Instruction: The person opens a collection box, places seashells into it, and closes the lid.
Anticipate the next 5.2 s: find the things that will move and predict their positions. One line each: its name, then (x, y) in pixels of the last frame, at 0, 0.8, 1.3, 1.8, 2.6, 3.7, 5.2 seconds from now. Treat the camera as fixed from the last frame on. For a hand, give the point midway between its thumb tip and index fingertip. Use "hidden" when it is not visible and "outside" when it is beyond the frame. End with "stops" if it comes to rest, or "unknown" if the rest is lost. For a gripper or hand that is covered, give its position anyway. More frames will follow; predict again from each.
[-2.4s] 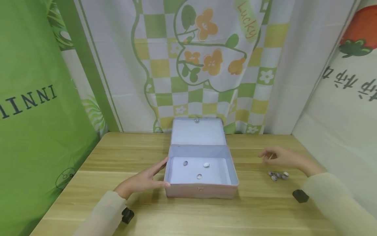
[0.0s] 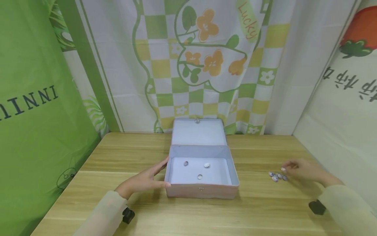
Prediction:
small white seashell: (283, 169) (265, 160) (243, 154) (219, 149) (198, 154) (196, 162) (196, 162)
right hand: (284, 169) (265, 159) (244, 153) (221, 149) (201, 154) (202, 153) (255, 157)

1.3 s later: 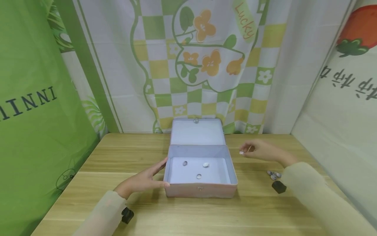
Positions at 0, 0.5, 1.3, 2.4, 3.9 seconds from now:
small white seashell: (242, 153) (218, 149) (196, 154) (195, 162) (195, 162)
right hand: (243, 153) (220, 149) (199, 154) (200, 153) (254, 156)

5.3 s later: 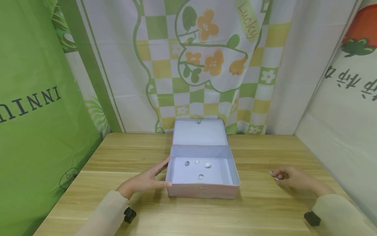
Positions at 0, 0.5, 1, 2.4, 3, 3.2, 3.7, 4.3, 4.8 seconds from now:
small pale purple seashell: (277, 179) (277, 180) (273, 175) (230, 155) (206, 154) (201, 156) (198, 158) (196, 169) (196, 169)
right hand: (275, 178) (275, 180) (272, 175) (232, 156) (208, 156) (204, 158) (201, 160) (201, 158) (206, 157)

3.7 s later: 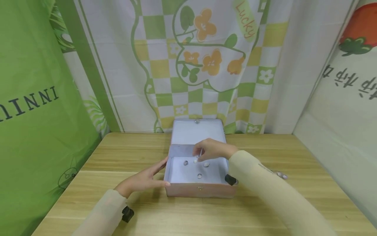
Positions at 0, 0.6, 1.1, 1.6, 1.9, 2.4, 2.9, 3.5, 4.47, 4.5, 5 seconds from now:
small pale purple seashell: (196, 157) (195, 169) stops
right hand: (199, 159) (199, 157) (204, 156) (223, 154) (238, 156) (259, 159) (268, 165) (270, 172) stops

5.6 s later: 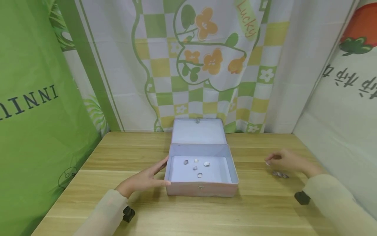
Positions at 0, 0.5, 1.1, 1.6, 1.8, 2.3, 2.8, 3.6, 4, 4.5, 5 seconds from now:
small purple-gray seashell: (267, 163) (259, 157) (229, 151) (205, 153) (197, 155) (190, 159) (188, 161) (192, 166) stops
right hand: (267, 161) (258, 154) (231, 151) (207, 153) (200, 155) (192, 158) (190, 159) (192, 156) (200, 152) (220, 150) (246, 152)

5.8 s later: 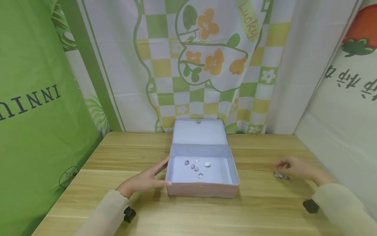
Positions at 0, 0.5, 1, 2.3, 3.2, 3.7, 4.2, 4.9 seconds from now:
small mottled gray seashell: (280, 176) (279, 175) (280, 175) (268, 161) (236, 155) (219, 160) (212, 164) (217, 176)
right hand: (276, 168) (279, 174) (279, 175) (267, 160) (238, 155) (220, 161) (214, 166) (215, 166)

